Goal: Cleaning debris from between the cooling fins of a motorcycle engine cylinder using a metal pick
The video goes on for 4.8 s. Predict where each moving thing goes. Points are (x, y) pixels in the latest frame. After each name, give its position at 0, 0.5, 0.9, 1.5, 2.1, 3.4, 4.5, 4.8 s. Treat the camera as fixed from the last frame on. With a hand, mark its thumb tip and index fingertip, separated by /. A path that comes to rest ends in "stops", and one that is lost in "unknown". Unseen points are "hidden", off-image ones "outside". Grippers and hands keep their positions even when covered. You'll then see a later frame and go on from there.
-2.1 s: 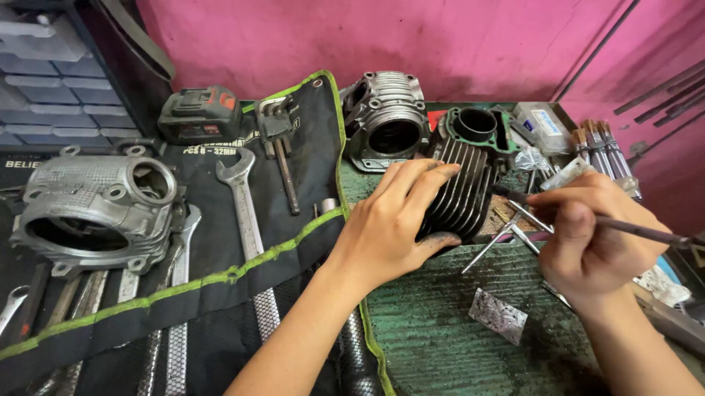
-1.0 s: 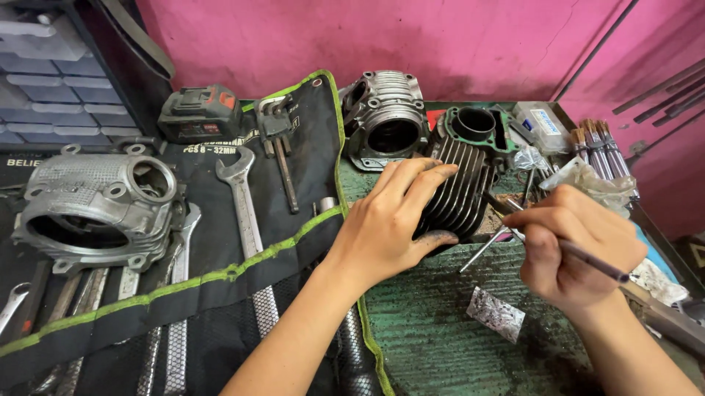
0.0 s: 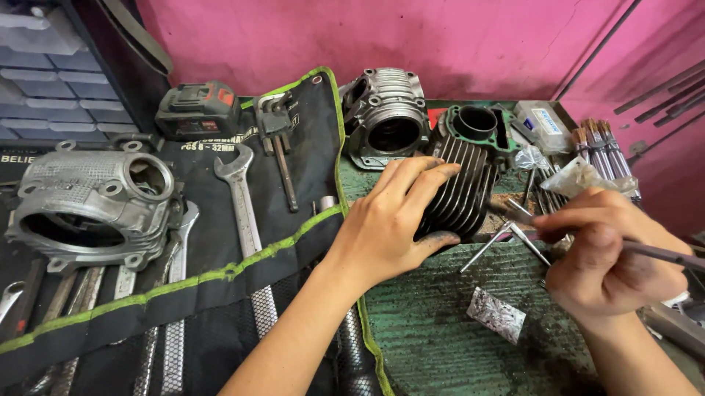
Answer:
thin long-handled cleaning brush: (600, 239) (571, 230) (564, 265) (558, 250) (596, 228) (601, 188) (599, 176) (610, 175)
left hand: (454, 242)/(453, 168) (456, 241)/(453, 167) (456, 241)/(453, 167) (456, 242)/(454, 168) (455, 242)/(454, 172) (450, 244)/(457, 176) (451, 244)/(456, 172) (469, 243)/(454, 157)
right hand: (604, 220)/(548, 229) (561, 209)/(523, 201) (547, 249)/(502, 243) (547, 238)/(505, 235) (592, 215)/(543, 201) (618, 168)/(549, 191) (619, 156)/(551, 178) (629, 155)/(565, 172)

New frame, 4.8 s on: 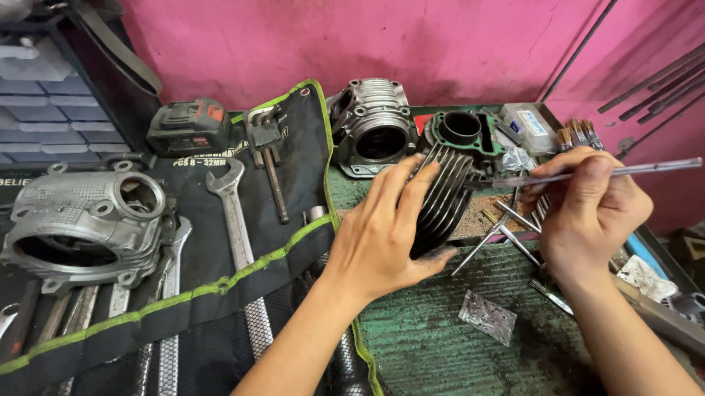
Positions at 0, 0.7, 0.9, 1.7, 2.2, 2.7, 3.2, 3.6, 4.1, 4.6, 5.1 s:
black finned engine cylinder: (434, 200) (425, 192) (426, 192) (419, 189) (414, 189) (415, 195) stops
thin long-handled cleaning brush: (584, 175) (584, 181) (588, 181) (562, 195) (529, 205) (521, 209) (522, 209) (522, 209) (528, 203) (520, 210) (534, 198)
left hand: (454, 246)/(434, 163) (413, 227)/(412, 155) (433, 235)/(400, 154) (402, 233)/(399, 166) (423, 223)/(399, 158) (415, 238)/(408, 163) (419, 239)/(407, 170) (417, 240)/(406, 170) (418, 239)/(406, 170) (420, 238)/(410, 173) (427, 242)/(407, 184)
right hand: (599, 156)/(543, 173) (598, 162)/(539, 177) (600, 163)/(541, 178) (560, 186)/(517, 187) (512, 192)/(492, 196) (508, 198)/(481, 199) (502, 196)/(483, 201) (502, 196)/(480, 199) (508, 192)/(484, 196) (513, 202)/(487, 196) (531, 182)/(501, 183)

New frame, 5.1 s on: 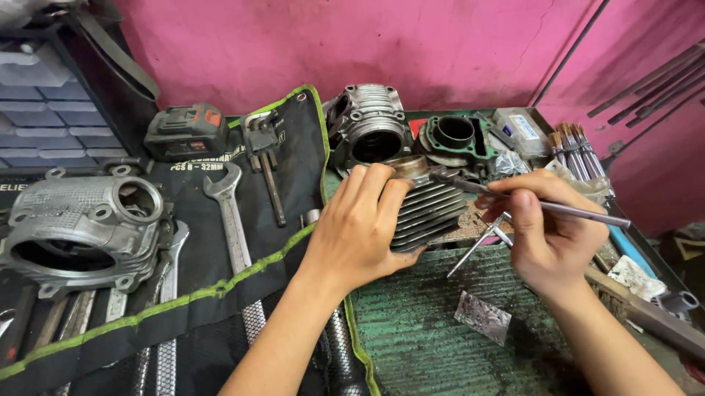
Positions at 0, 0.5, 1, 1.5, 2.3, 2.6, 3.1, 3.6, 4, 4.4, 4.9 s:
black finned engine cylinder: (413, 205) (414, 206) (408, 198) (409, 193) (415, 200) (411, 197) (401, 191) (396, 193) (403, 195) (407, 199) (414, 202)
thin long-handled cleaning brush: (527, 201) (534, 203) (512, 213) (516, 210) (542, 206) (546, 209) (553, 218) (494, 218) (485, 205) (490, 198) (534, 228)
left hand: (423, 245)/(403, 188) (420, 248)/(405, 191) (423, 233)/(395, 171) (406, 228)/(389, 169) (398, 254)/(420, 164) (401, 247)/(392, 168) (428, 221)/(376, 163) (425, 241)/(372, 163) (410, 239)/(381, 151) (408, 241)/(394, 142) (409, 248)/(406, 157)
right hand: (523, 186)/(495, 187) (519, 189)/(492, 196) (497, 198)/(474, 200) (506, 197)/(480, 191) (538, 192)/(509, 188) (543, 194)/(512, 188) (552, 207)/(515, 197) (486, 223)/(465, 202) (476, 208)/(454, 187) (482, 200)/(459, 178) (536, 226)/(495, 199)

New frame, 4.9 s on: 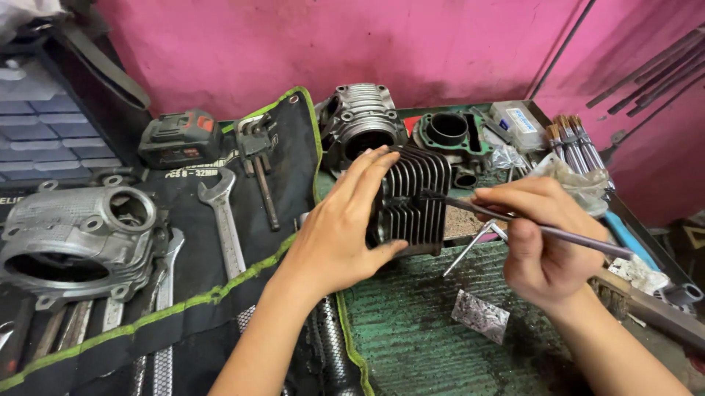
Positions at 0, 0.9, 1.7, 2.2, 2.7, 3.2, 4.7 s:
thin long-handled cleaning brush: (524, 224) (506, 234) (536, 222) (549, 220) (572, 218) (541, 221) (498, 218)
right hand: (524, 223)/(485, 195) (492, 222)/(466, 224) (524, 209)/(489, 208) (532, 201)/(503, 201) (559, 199)/(520, 193) (530, 207)/(500, 199) (489, 213)/(465, 202)

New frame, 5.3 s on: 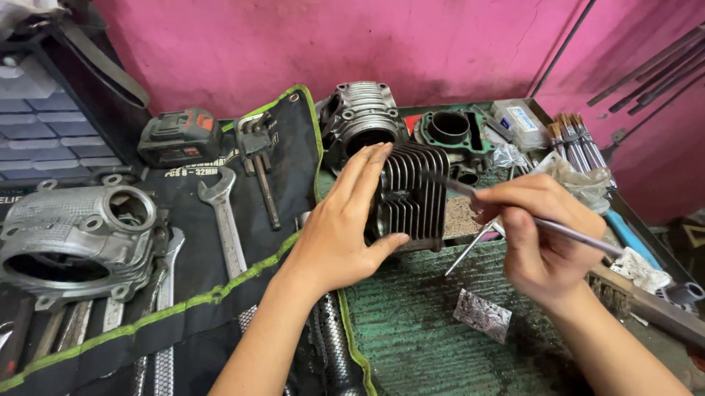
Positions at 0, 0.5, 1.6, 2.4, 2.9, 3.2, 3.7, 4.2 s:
thin long-handled cleaning brush: (521, 216) (517, 216) (513, 211) (525, 212) (527, 219) (535, 206) (558, 203) (546, 204)
right hand: (515, 207)/(484, 195) (503, 205)/(474, 197) (508, 203)/(478, 193) (520, 199)/(490, 197) (511, 208)/(485, 222) (523, 195)/(499, 181) (546, 189)/(512, 186) (533, 196)/(500, 206)

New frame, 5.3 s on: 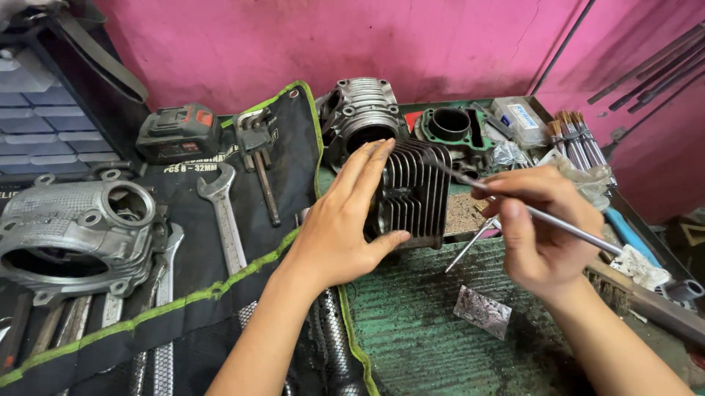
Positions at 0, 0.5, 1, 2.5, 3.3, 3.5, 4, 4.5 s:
thin long-handled cleaning brush: (520, 207) (497, 224) (482, 226) (502, 238) (506, 224) (501, 230) (507, 223) (512, 229)
left hand: (405, 237)/(390, 143) (400, 238)/(404, 147) stops
right hand: (511, 199)/(496, 189) (479, 224)/(469, 213) (468, 227)/(445, 217) (480, 236)/(453, 229) (506, 221)/(474, 205) (493, 227)/(465, 225) (507, 219)/(477, 207) (493, 219)/(467, 219)

